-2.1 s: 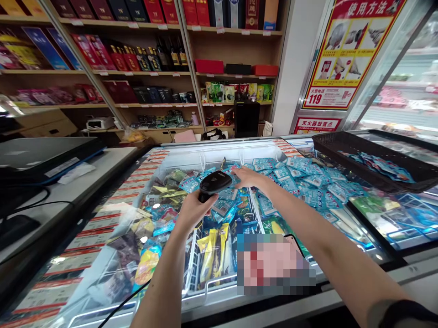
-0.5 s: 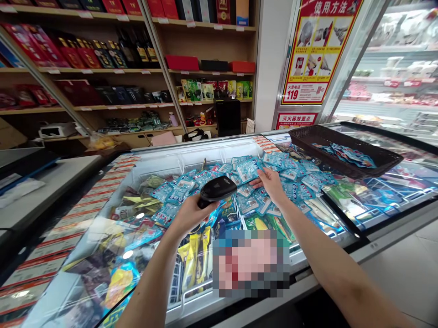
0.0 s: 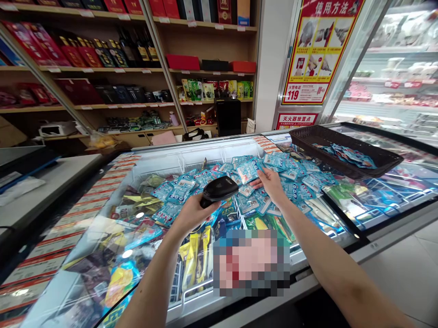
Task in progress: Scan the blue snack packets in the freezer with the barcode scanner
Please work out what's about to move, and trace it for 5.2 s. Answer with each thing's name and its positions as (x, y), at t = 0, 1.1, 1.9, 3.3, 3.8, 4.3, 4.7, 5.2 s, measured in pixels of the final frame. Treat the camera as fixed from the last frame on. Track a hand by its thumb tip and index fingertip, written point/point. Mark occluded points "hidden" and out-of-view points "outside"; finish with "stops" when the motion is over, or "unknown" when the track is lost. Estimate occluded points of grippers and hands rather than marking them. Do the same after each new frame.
black barcode scanner: (218, 190) (195, 184) (170, 188) (198, 198) (203, 199) (204, 200) (202, 198) (195, 194)
blue snack packet: (249, 170) (265, 162) hidden hidden hidden hidden hidden hidden
blue snack packet: hidden hidden hidden (239, 178) (239, 178) (239, 179) (244, 173) (262, 163)
left hand: (223, 204)/(217, 209) (198, 198)/(194, 205) (176, 203)/(173, 210) (200, 213)/(195, 215) (206, 215)/(198, 220) (207, 216)/(198, 222) (205, 213)/(198, 219) (199, 209)/(193, 214)
right hand: (258, 170)/(255, 173) (267, 166)/(269, 158) (230, 189)/(223, 184) (249, 174)/(252, 175) (248, 174)/(250, 175) (249, 174)/(250, 176) (254, 171)/(256, 167) (266, 167)/(272, 157)

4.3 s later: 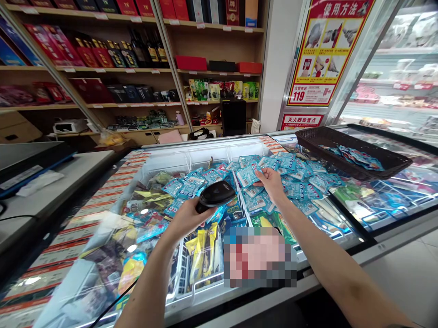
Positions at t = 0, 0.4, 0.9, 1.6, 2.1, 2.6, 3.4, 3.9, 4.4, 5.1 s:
black barcode scanner: (216, 195) (214, 192) (207, 189) (194, 186) (185, 184) (195, 186) (209, 186) (227, 183) stops
blue snack packet: (248, 176) (253, 170) (270, 162) (267, 165) hidden hidden hidden hidden hidden hidden
blue snack packet: hidden hidden hidden hidden (210, 197) (225, 197) (244, 179) (252, 171) stops
left hand: (219, 209)/(210, 216) (217, 207)/(209, 213) (211, 203)/(205, 208) unknown
right hand: (258, 172)/(258, 173) (263, 169)/(264, 165) (274, 166)/(279, 156) (263, 173)/(260, 166) (221, 211)/(210, 199) (227, 205)/(227, 187) (249, 175)/(250, 169) (261, 167)/(261, 163) stops

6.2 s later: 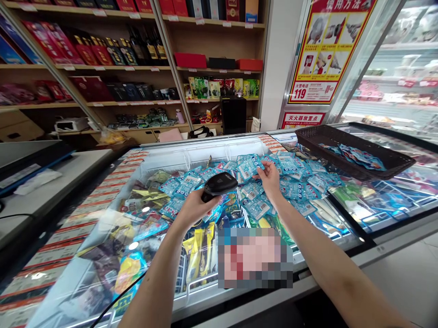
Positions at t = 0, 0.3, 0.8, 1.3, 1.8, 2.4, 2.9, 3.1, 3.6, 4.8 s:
black barcode scanner: (220, 185) (208, 182) (169, 179) (166, 182) (181, 184) (200, 189) (223, 184) (225, 188) (224, 188) (203, 184)
blue snack packet: (250, 168) (260, 165) (261, 165) hidden hidden hidden hidden hidden hidden hidden
blue snack packet: hidden hidden hidden hidden (218, 184) (248, 175) (253, 171) (251, 172) (251, 174) (276, 159)
left hand: (222, 199)/(216, 205) (211, 197)/(205, 204) (177, 193)/(174, 201) (172, 195)/(171, 204) (185, 200)/(181, 207) (203, 204)/(197, 208) (225, 199)/(219, 205) (226, 202)/(221, 203) (226, 202)/(221, 205) (207, 199)/(201, 204)
right hand: (260, 168)/(262, 163) (271, 165)/(267, 162) (266, 169)/(264, 162) (209, 184)/(202, 176) (220, 189)/(219, 174) (255, 168)/(255, 168) (259, 170)/(259, 167) (259, 171)/(259, 167) (258, 172)/(258, 169) (276, 165)/(284, 156)

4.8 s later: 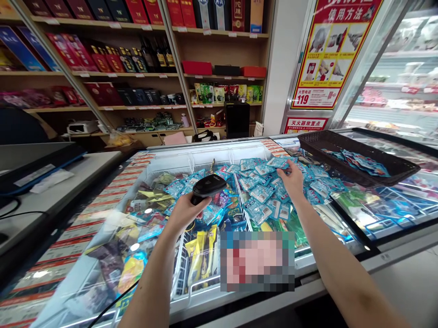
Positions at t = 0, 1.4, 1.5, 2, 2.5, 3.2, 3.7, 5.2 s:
black barcode scanner: (208, 186) (141, 193) (149, 193) (176, 192) (188, 189) (205, 183) (210, 187) (220, 194)
blue snack packet: hidden (178, 202) (186, 197) (222, 191) (233, 190) (235, 186) (264, 171) (251, 175)
left hand: (211, 201)/(206, 205) (150, 206)/(150, 215) (156, 206)/(154, 214) (180, 207)/(175, 212) (191, 203)/(186, 210) (208, 198)/(202, 203) (214, 202)/(206, 210) (223, 209)/(215, 215)
right hand: (279, 169)/(287, 160) (169, 218)/(168, 198) (178, 215)/(178, 196) (219, 199)/(214, 180) (232, 189)/(232, 179) (236, 192)/(237, 183) (266, 171)/(270, 169) (257, 176)/(262, 171)

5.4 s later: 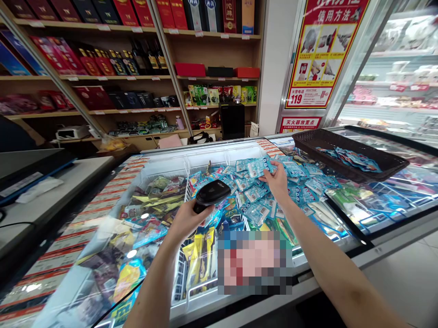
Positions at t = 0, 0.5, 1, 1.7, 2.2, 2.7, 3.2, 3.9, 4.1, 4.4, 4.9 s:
black barcode scanner: (212, 193) (209, 192) (200, 190) (201, 192) (199, 191) (202, 192) (213, 196) (223, 189) (225, 187) (226, 189) (228, 190)
blue snack packet: (259, 167) (272, 165) hidden hidden hidden hidden hidden hidden hidden hidden hidden
blue snack packet: hidden hidden (226, 187) (226, 188) (227, 183) (236, 186) (248, 177) (249, 174) stops
left hand: (215, 208)/(208, 216) (212, 206)/(205, 215) (204, 203)/(198, 212) (205, 205)/(199, 211) (204, 204)/(198, 213) (206, 205)/(199, 212) (217, 211)/(209, 217) (225, 202)/(220, 206) (227, 200)/(222, 204) (228, 203)/(223, 207) (228, 204)/(225, 206)
right hand: (264, 170)/(270, 163) (274, 168)/(283, 161) (232, 184)/(231, 177) (224, 182)/(232, 183) (230, 182)/(233, 186) (241, 182)/(241, 175) (256, 177)/(260, 171) (257, 175)/(261, 169) stops

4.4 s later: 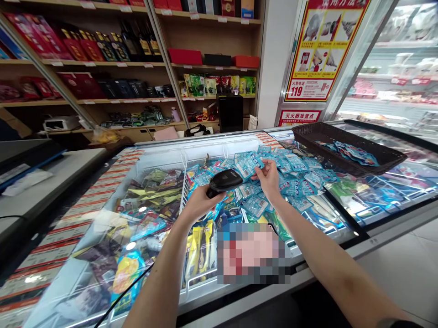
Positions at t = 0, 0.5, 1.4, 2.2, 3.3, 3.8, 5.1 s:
black barcode scanner: (224, 181) (226, 182) (227, 183) (205, 177) (219, 185) (226, 191) (226, 190)
blue snack packet: (249, 164) (249, 164) (249, 165) (270, 162) hidden hidden hidden
left hand: (227, 195)/(221, 199) (227, 197)/(223, 199) (228, 197)/(222, 199) (210, 191)/(206, 192) (222, 201)/(215, 206) (229, 205)/(220, 209) (228, 206)/(219, 209)
right hand: (257, 167)/(262, 161) (258, 168)/(263, 161) (259, 168)/(264, 160) (272, 166)/(273, 158) (264, 169)/(261, 166) (261, 171)/(259, 167) (259, 172)/(258, 168)

